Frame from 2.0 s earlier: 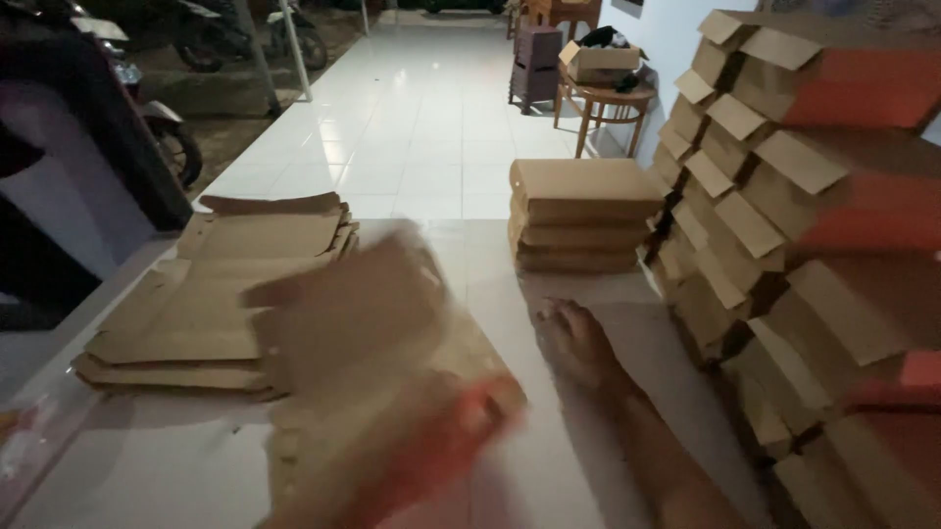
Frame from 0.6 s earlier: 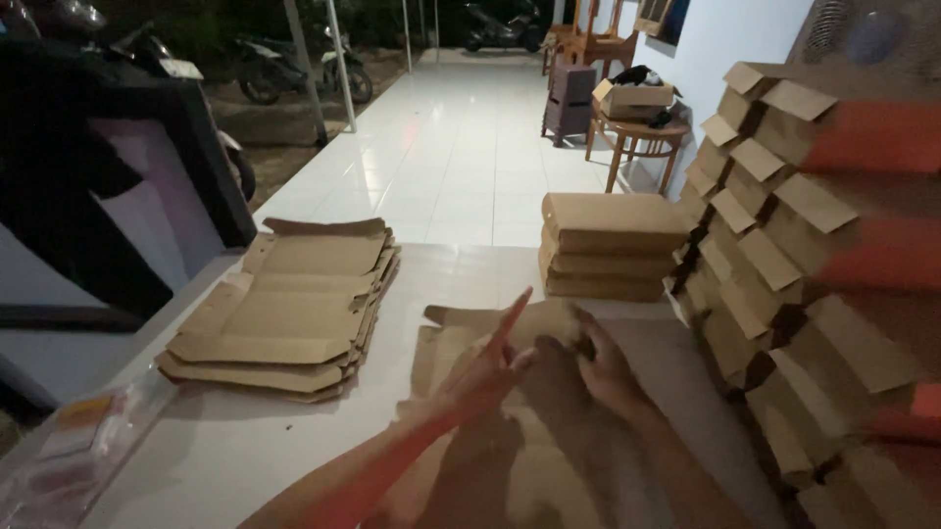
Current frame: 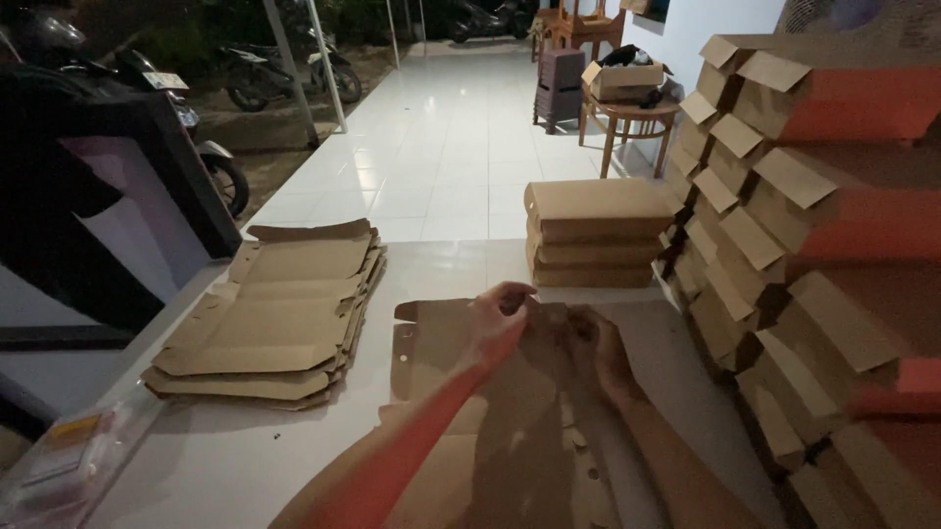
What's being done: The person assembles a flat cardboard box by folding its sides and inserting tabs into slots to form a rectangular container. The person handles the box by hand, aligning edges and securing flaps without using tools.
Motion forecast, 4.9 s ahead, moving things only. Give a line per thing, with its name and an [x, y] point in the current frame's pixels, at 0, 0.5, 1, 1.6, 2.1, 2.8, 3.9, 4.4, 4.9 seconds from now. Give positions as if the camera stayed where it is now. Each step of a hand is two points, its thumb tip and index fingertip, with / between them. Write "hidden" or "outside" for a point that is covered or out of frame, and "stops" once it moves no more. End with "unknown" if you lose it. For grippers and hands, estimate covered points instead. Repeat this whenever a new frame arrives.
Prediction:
brown cardboard box blank: [493, 426] [491, 433] [500, 433] [506, 429] [508, 430] [509, 428] [511, 427] [509, 430] [517, 430]
left hand: [529, 307]/[536, 290] [550, 321]/[539, 315] [554, 321]/[550, 312] [566, 325]/[562, 314] [561, 326]/[561, 314] [566, 324]/[565, 315] [568, 328]/[567, 314] [551, 341]/[567, 323] [447, 322]/[449, 315]
right hand: [569, 317]/[562, 310] [552, 314]/[561, 319] [570, 319]/[572, 323] [575, 319]/[579, 329] [576, 315]/[581, 331] [577, 318]/[579, 332] [577, 309]/[578, 322] [562, 352]/[571, 334] [579, 341]/[581, 332]

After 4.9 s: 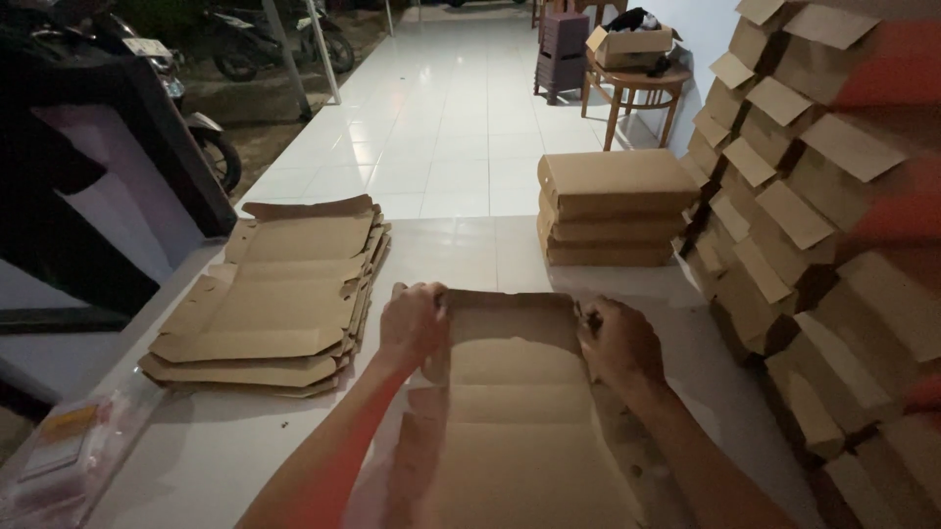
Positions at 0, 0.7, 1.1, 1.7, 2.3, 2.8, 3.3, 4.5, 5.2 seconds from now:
brown cardboard box blank: [518, 417] [533, 418] [544, 419] [538, 414] [543, 415] [539, 416] [540, 412] [547, 410] [548, 404]
left hand: [444, 306]/[446, 299] [454, 329]/[467, 309] [459, 324]/[474, 298] [461, 310]/[460, 305] [463, 312]/[459, 311] [458, 318]/[455, 319] [460, 313]/[457, 315] [466, 307]/[464, 309] [463, 302]/[464, 303]
right hand: [582, 327]/[584, 317] [578, 307]/[586, 289] [488, 305]/[482, 293] [477, 293]/[487, 275] [475, 309]/[479, 308] [467, 317]/[468, 312] [463, 324]/[462, 313] [477, 324]/[468, 302] [471, 311]/[463, 294]

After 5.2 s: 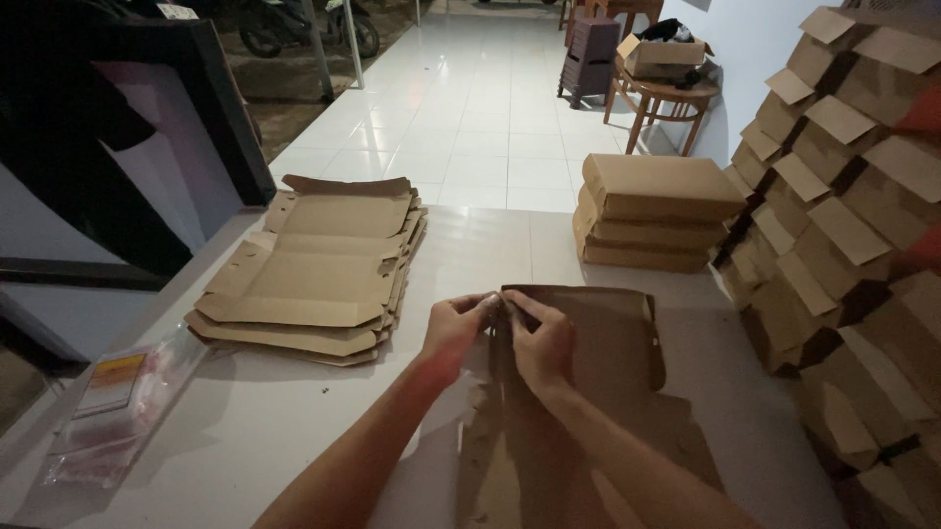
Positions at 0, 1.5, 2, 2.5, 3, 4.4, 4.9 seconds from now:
brown cardboard box blank: [581, 408] [581, 411] [585, 412] [583, 407] [583, 409] [602, 402] [603, 407]

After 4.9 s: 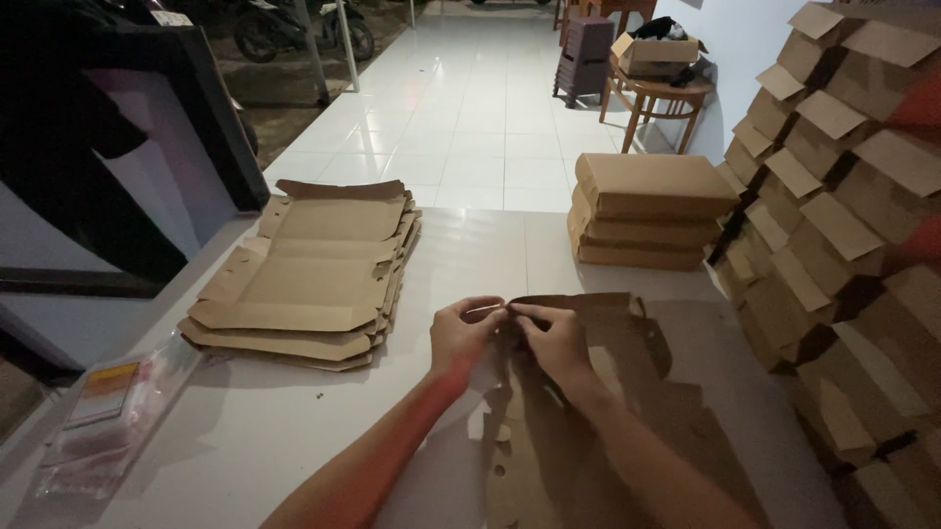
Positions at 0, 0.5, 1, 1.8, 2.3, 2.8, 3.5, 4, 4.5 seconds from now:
brown cardboard box blank: [600, 407] [602, 407] [604, 409] [600, 408] [597, 406] [583, 410] [581, 408] [575, 412] [574, 416]
left hand: [507, 313]/[499, 297] [505, 317]/[501, 301] [516, 325]/[503, 301] [504, 327]/[508, 306] [503, 320]/[502, 310] [498, 313]/[497, 305] [490, 298]/[493, 301] stops
right hand: [519, 320]/[509, 302] [514, 310]/[516, 308] [513, 310]/[520, 313] [511, 317]/[518, 317] [511, 316]/[519, 311] [514, 307]/[517, 318] [507, 313]/[509, 314] [504, 313]/[507, 318] [516, 319]/[521, 317]

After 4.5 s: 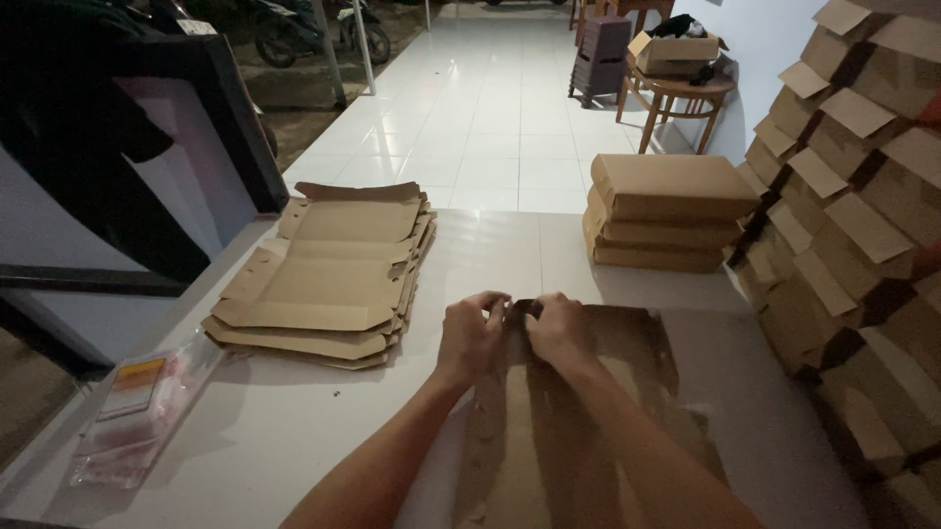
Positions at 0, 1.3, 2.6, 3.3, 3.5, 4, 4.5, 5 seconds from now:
brown cardboard box blank: [585, 417] [546, 399] [494, 363] [487, 355] [488, 351] [485, 348] [500, 340] [502, 335]
left hand: [500, 301]/[509, 297] [482, 287]/[470, 270] [578, 337]/[574, 333] [553, 343]/[572, 321] [563, 327]/[567, 346] [537, 328]/[546, 318] [581, 342]/[570, 332] [582, 341]/[581, 332]
right hand: [527, 319]/[532, 318] [626, 327]/[626, 334] [583, 342]/[586, 328] [573, 346]/[580, 339] [566, 352]/[567, 348] [588, 361]/[586, 358] [593, 332]/[589, 345] [594, 326]/[592, 342]

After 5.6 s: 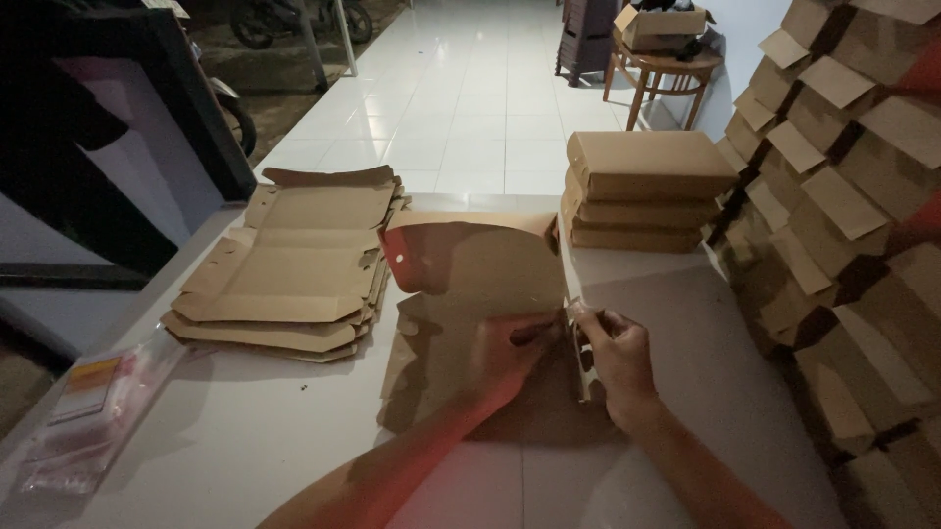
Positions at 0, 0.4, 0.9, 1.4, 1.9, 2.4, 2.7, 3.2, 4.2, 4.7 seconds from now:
brown cardboard box blank: [478, 320] [483, 321] [524, 307] [543, 296] [551, 288] [565, 291] [573, 292] [576, 299] [567, 307] [581, 329]
left hand: [562, 326]/[565, 316] [547, 337]/[559, 329] [481, 303]/[484, 289] [460, 297]/[468, 273] [467, 298]/[475, 275] [478, 303]/[490, 280] [476, 306]/[489, 282] [472, 294]/[479, 286] [476, 293]/[476, 295] [473, 295]/[470, 297]
right hand: [577, 307]/[577, 328] [565, 313]/[574, 325] [608, 303]/[612, 306] [624, 305]/[623, 305] [541, 316]/[544, 303] [482, 257]/[488, 277] [492, 255]/[506, 252] [500, 285]/[512, 273] [494, 306]/[488, 293] [525, 315]/[527, 309]

